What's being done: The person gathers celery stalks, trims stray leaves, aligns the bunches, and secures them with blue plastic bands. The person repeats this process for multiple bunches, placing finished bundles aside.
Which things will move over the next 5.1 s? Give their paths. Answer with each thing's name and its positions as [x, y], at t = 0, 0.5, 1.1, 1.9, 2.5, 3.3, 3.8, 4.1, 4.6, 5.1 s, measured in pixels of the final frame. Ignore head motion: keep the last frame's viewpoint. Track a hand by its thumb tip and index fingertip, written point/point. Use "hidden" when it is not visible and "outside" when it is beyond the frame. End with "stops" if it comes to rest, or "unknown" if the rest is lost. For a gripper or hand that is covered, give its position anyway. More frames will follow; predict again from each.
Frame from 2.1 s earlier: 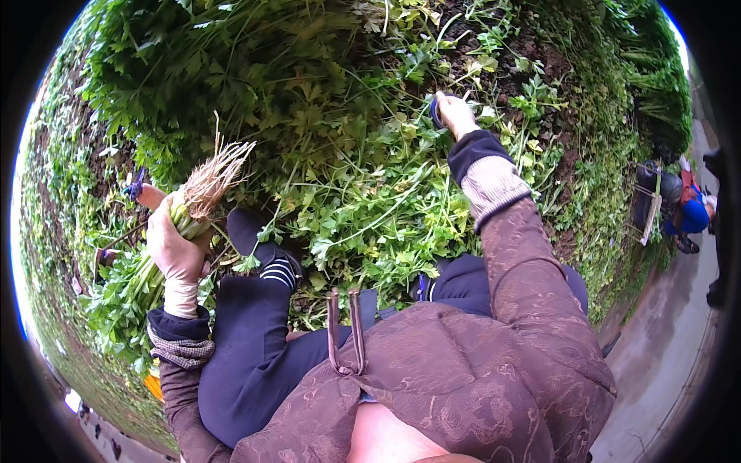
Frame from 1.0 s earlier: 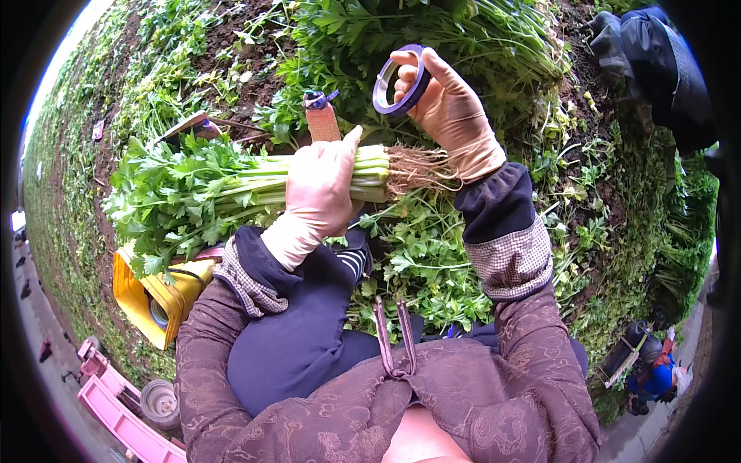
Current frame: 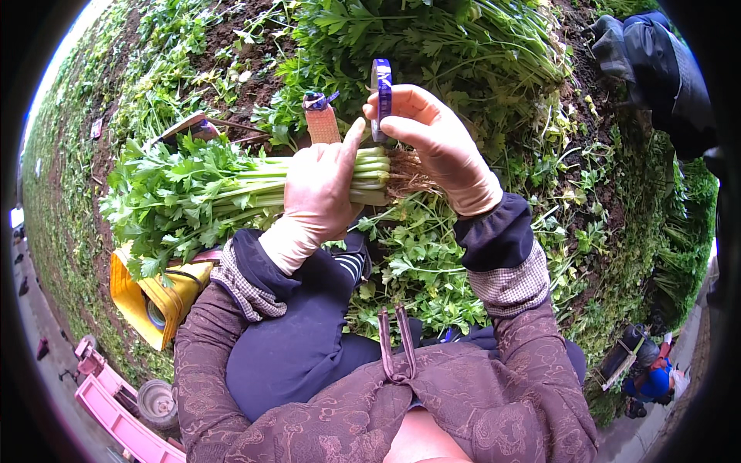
blue tape roll: [381, 101] [358, 109] [356, 114] [396, 115] [353, 374] [374, 369] [434, 136] [431, 136] [436, 145] [426, 165]
left hand: [360, 189]/[361, 118] [359, 194]/[356, 135] [360, 191]/[359, 136] [364, 191]/[367, 149] [356, 193]/[358, 142] stops
right hand: [384, 122]/[373, 100] [366, 131]/[350, 122] [362, 130]/[350, 131] [385, 169]/[373, 125] [424, 459]/[374, 458] [435, 462]/[392, 462] [415, 215]/[397, 169] [415, 206]/[400, 163] [421, 205]/[405, 183] [426, 218]/[408, 130]

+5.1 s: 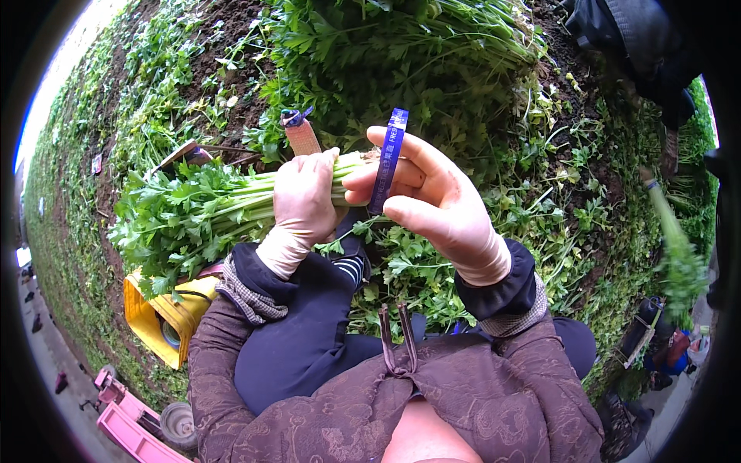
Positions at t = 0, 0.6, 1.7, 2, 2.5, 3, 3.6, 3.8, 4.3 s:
blue tape roll: [388, 161] [375, 187] [353, 373] [357, 371] [321, 376] [334, 376] [329, 381] [328, 378] [342, 373]
right hand: [390, 209]/[371, 132] [390, 271]/[341, 189] [415, 460]/[359, 458] [419, 454]/[363, 449] outside/[359, 458] [416, 459]/[363, 459] outside outside outside/[361, 458]

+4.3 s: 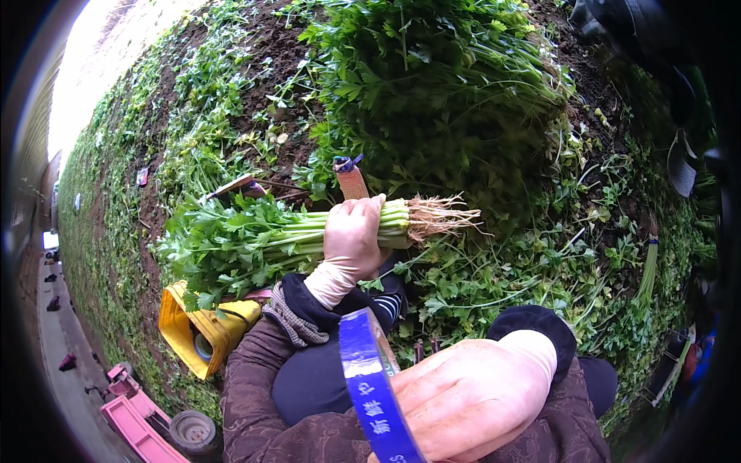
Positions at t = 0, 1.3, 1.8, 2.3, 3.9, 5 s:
blue tape roll: [377, 387] [420, 377] [462, 383] [398, 166] [373, 159] [395, 257]
right hand: outside/[383, 461] [443, 433]/[403, 419] [461, 405]/[427, 401] [399, 173]/[387, 169] [359, 209]/[355, 182] [385, 234]/[381, 246]

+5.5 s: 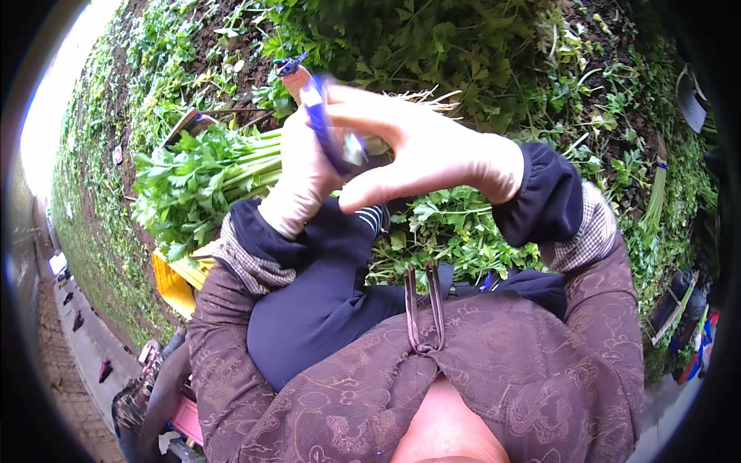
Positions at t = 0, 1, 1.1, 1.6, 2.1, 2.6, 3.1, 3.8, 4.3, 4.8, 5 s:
celery bunch with roots: [262, 162] [269, 160] [268, 159] [267, 157] [262, 163] [266, 162] [262, 169] [223, 147] [215, 165] [94, 416] outside
blue tape roll: [329, 125] [374, 199] [351, 158] [369, 95] [324, 121] [347, 94] [358, 92] outside outside [554, 91] hidden
left hand: [378, 127]/[359, 103] [345, 139]/[343, 111] [349, 138]/[344, 115] [360, 153]/[348, 111] [367, 152]/[356, 100] [347, 171]/[334, 92] [352, 170]/[357, 122] [286, 120]/[288, 74] [294, 135]/[280, 89] unknown
right hand: [347, 192]/[317, 129] [347, 167]/[348, 200] [344, 180]/[338, 173] [345, 109]/[346, 115] [345, 227]/[291, 137] [330, 102]/[327, 112] [342, 107]/[335, 119] [286, 31]/[303, 22] [409, 14]/[427, 14] [507, 107]/[500, 59] unknown

